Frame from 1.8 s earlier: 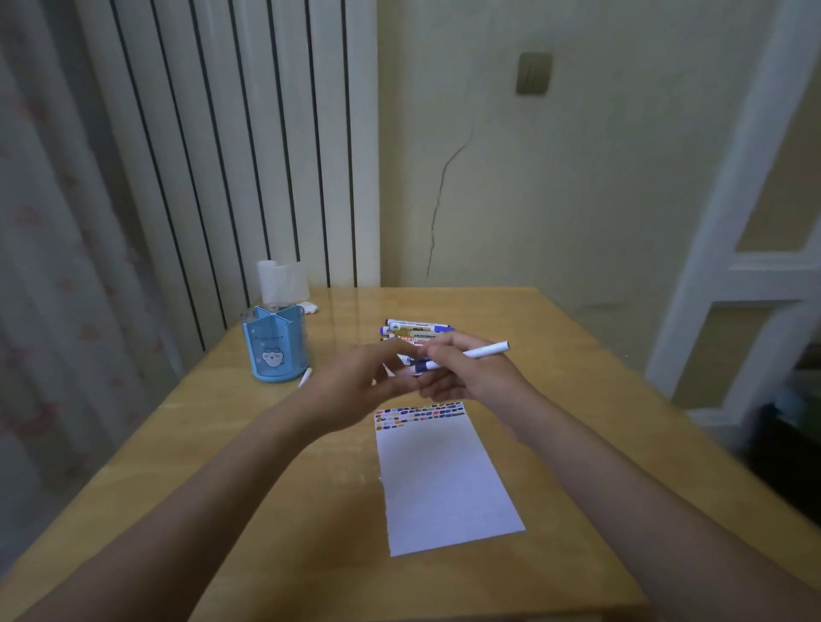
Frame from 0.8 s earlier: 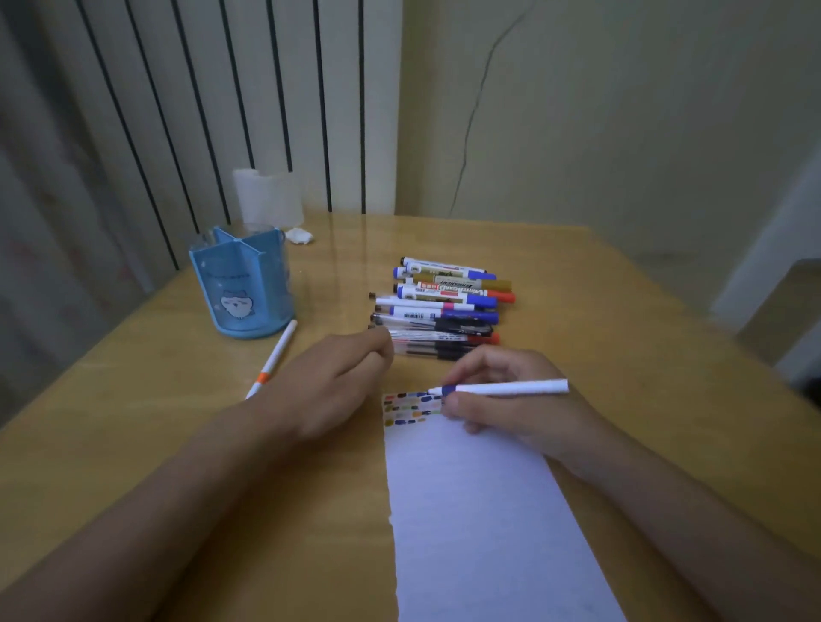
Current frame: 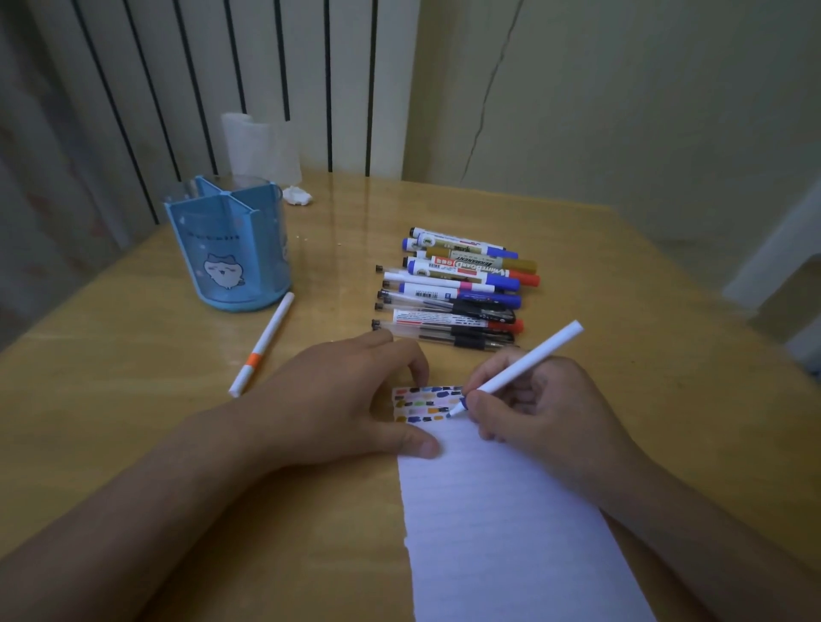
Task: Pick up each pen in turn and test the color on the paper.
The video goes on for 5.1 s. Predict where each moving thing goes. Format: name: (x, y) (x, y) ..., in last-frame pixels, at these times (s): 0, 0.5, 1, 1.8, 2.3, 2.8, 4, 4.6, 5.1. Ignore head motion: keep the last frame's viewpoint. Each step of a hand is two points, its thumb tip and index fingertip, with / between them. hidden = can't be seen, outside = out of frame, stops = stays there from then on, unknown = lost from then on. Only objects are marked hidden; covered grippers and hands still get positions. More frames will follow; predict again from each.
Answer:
white marker with dark blue band: (517, 368) (515, 372) (515, 374) (517, 370) (519, 368) (519, 370) (529, 353) (502, 366) (508, 367)
left hand: (444, 451)/(432, 380) (443, 451)/(433, 380) (444, 450)/(433, 384) (444, 451)/(432, 381) (443, 450)/(433, 380) (444, 450)/(434, 379) (423, 367)/(434, 357) (428, 379)/(446, 352) (430, 380)/(456, 359)
right hand: (470, 398)/(468, 400) (465, 404)/(465, 404) (466, 402)/(464, 406) (468, 402)/(468, 405) (468, 402)/(468, 403) (466, 402)/(467, 404) (513, 353)/(501, 349) (495, 372)/(481, 360) (495, 369)/(481, 361)

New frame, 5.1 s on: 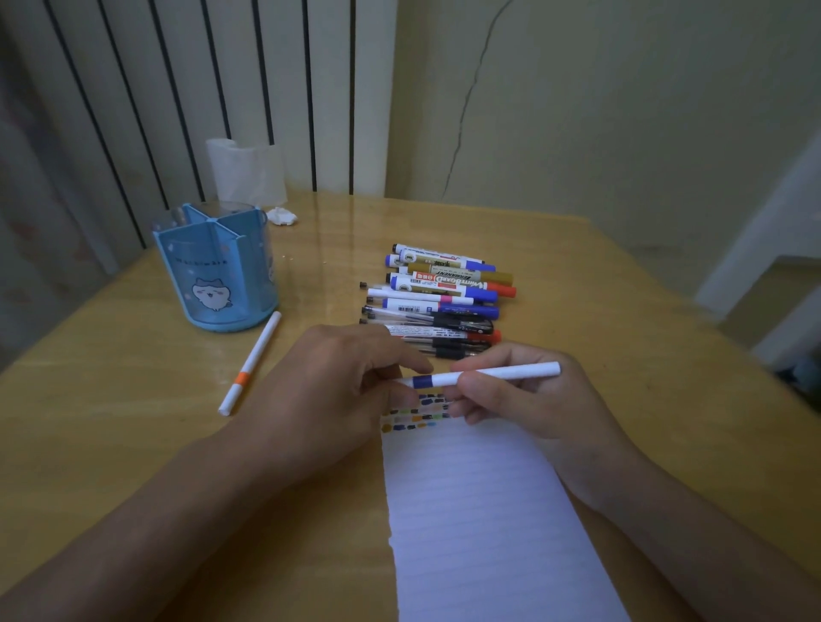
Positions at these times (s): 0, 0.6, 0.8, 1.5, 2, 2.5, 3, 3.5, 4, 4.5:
white marker with dark blue band: (477, 376) (320, 337) (297, 346) (278, 316) (272, 358) stops
clear gel pen with black grip: (431, 349) (431, 349) (427, 348) (426, 359) (432, 356) (436, 374) (482, 303) (526, 377) (591, 345) (512, 363)
left hand: (410, 391)/(433, 369) (334, 366)/(332, 362) (319, 361)/(314, 361) (307, 354)/(300, 358) (372, 362)/(394, 322) (383, 370)/(388, 366) (400, 355)/(407, 320) (447, 402)/(443, 399) (355, 315)/(372, 314) (420, 440)/(405, 386)
right hand: (469, 378)/(456, 371) (484, 368)/(467, 344) (483, 373)/(464, 348) (485, 381)/(465, 352) (487, 371)/(462, 350) (472, 379)/(453, 356) (485, 348)/(494, 345) (462, 371)/(463, 379) (534, 332)/(503, 342) (453, 393)/(452, 389)

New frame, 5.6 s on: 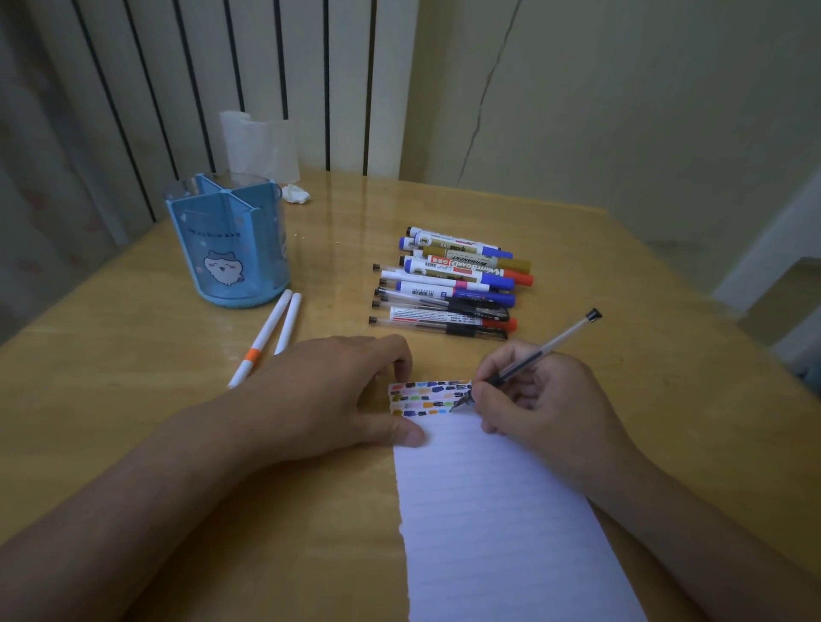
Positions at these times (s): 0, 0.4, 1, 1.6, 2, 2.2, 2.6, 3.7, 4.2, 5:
clear gel pen with black grip: (527, 359) (528, 359) (528, 360) (526, 362) (528, 358) (528, 358) (525, 361) (528, 360) (528, 360) (554, 355)
left hand: (434, 437)/(415, 377) (433, 438)/(413, 377) (433, 437)/(413, 377) (432, 436)/(411, 378) (432, 436)/(411, 378) (433, 438)/(412, 377) (433, 436)/(413, 376) (433, 437)/(412, 378) (432, 436)/(411, 378) (418, 386)/(417, 364)
right hand: (472, 389)/(474, 387) (474, 389)/(478, 392) (473, 389)/(477, 391) (471, 392)/(475, 395) (473, 388)/(479, 390) (472, 389)/(478, 391) (471, 390)/(478, 391) (470, 388)/(479, 390) (472, 391)/(479, 393) (506, 342)/(501, 347)

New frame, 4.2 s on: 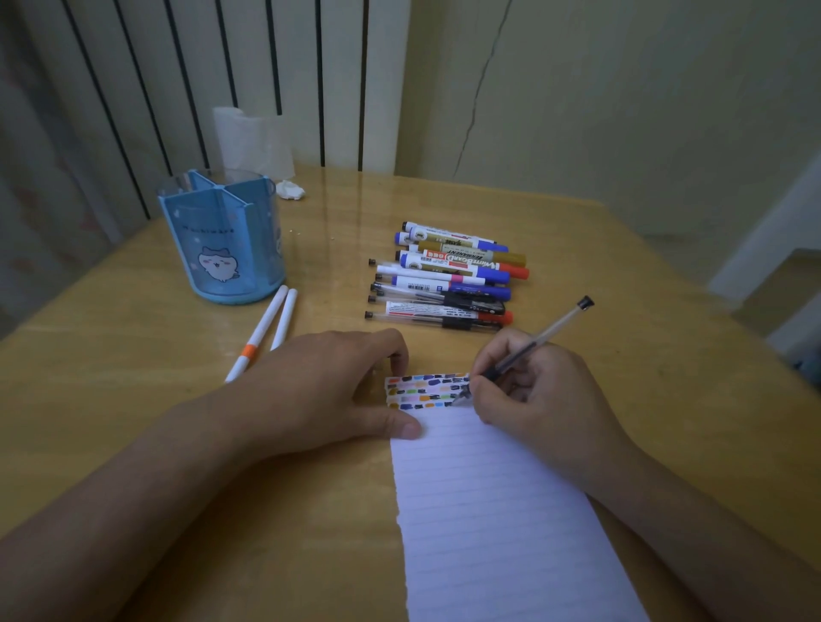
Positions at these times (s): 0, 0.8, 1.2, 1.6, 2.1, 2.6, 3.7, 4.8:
clear gel pen with black grip: (523, 351) (555, 345) (542, 338) (500, 347) (491, 357) (488, 359) (305, 299) (309, 299)
clear gel pen with black grip: (439, 298) (439, 298) (439, 298) (439, 298) (439, 298) (439, 298) (445, 293) (457, 349)
left hand: (429, 428)/(408, 371) (414, 379)/(413, 357) (391, 354)/(410, 323) (402, 357)/(406, 344) (408, 369)/(420, 357) (439, 397)/(456, 361) (334, 329)/(331, 336) (425, 356)/(421, 363)
right hand: (468, 384)/(474, 385) (501, 334)/(496, 339) (518, 330)/(509, 330) (490, 346)/(489, 345) (492, 363)/(478, 351) (475, 360)/(467, 355) (504, 363)/(482, 323) (503, 341)/(496, 312)

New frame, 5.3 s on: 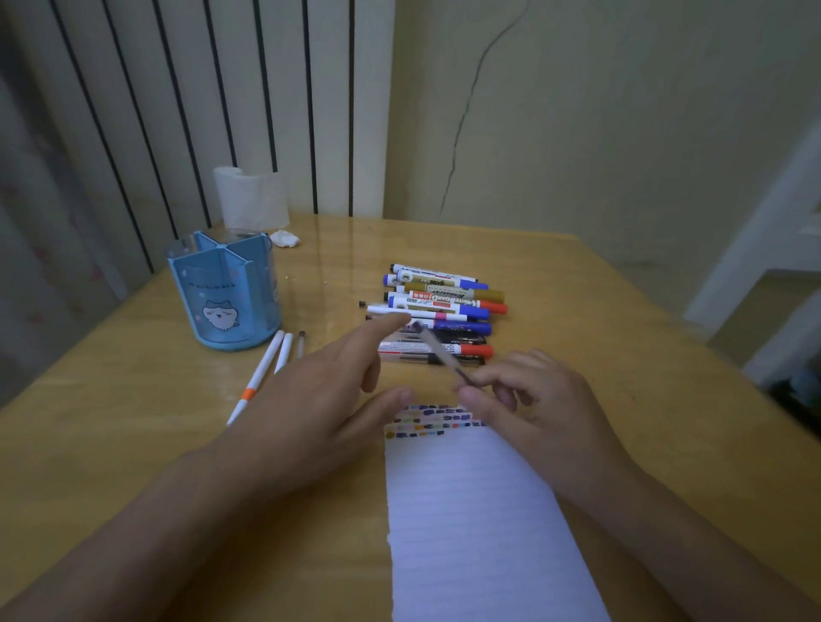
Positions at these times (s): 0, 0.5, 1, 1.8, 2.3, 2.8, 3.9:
clear gel pen with black grip: (449, 359) (488, 409) (540, 378) (516, 386) stops
left hand: (415, 385)/(420, 322) (423, 421)/(413, 419) (364, 365)/(379, 370) (411, 451)/(414, 395) stops
right hand: (459, 390)/(460, 393) (460, 394)/(436, 398) (496, 374)/(479, 372) (467, 414)/(468, 419) stops

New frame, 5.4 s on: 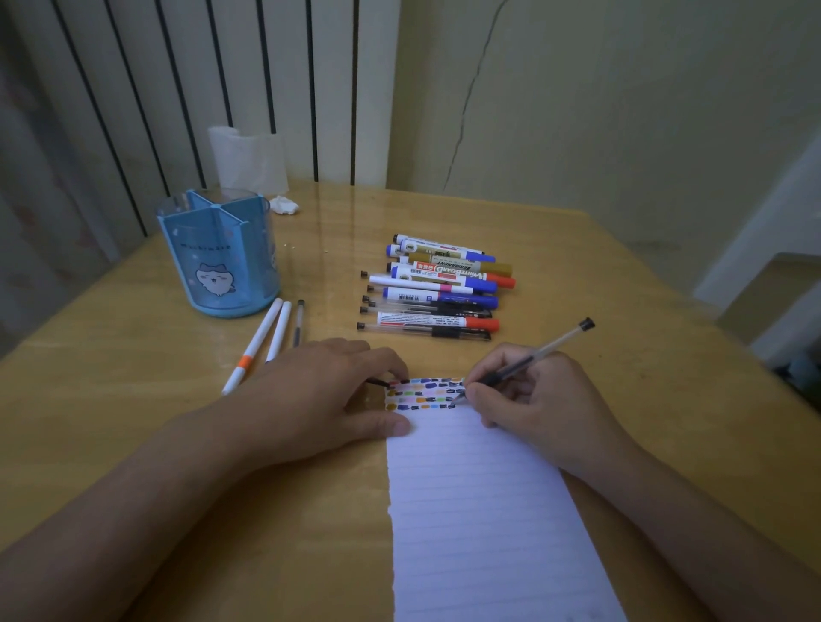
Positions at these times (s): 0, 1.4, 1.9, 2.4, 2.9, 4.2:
clear gel pen with black grip: (523, 362) (524, 363) (526, 361) (527, 357) (534, 349) (477, 364)
left hand: (413, 424)/(417, 371) (412, 425)/(416, 373) (413, 425)/(417, 374) (413, 423)/(418, 369) (377, 354)/(414, 316) (404, 375)/(413, 367)
right hand: (470, 389)/(471, 393) (468, 393)/(471, 396) (469, 392)/(470, 395) (469, 380)/(471, 379) (487, 357)/(492, 357) (480, 356)/(450, 348)

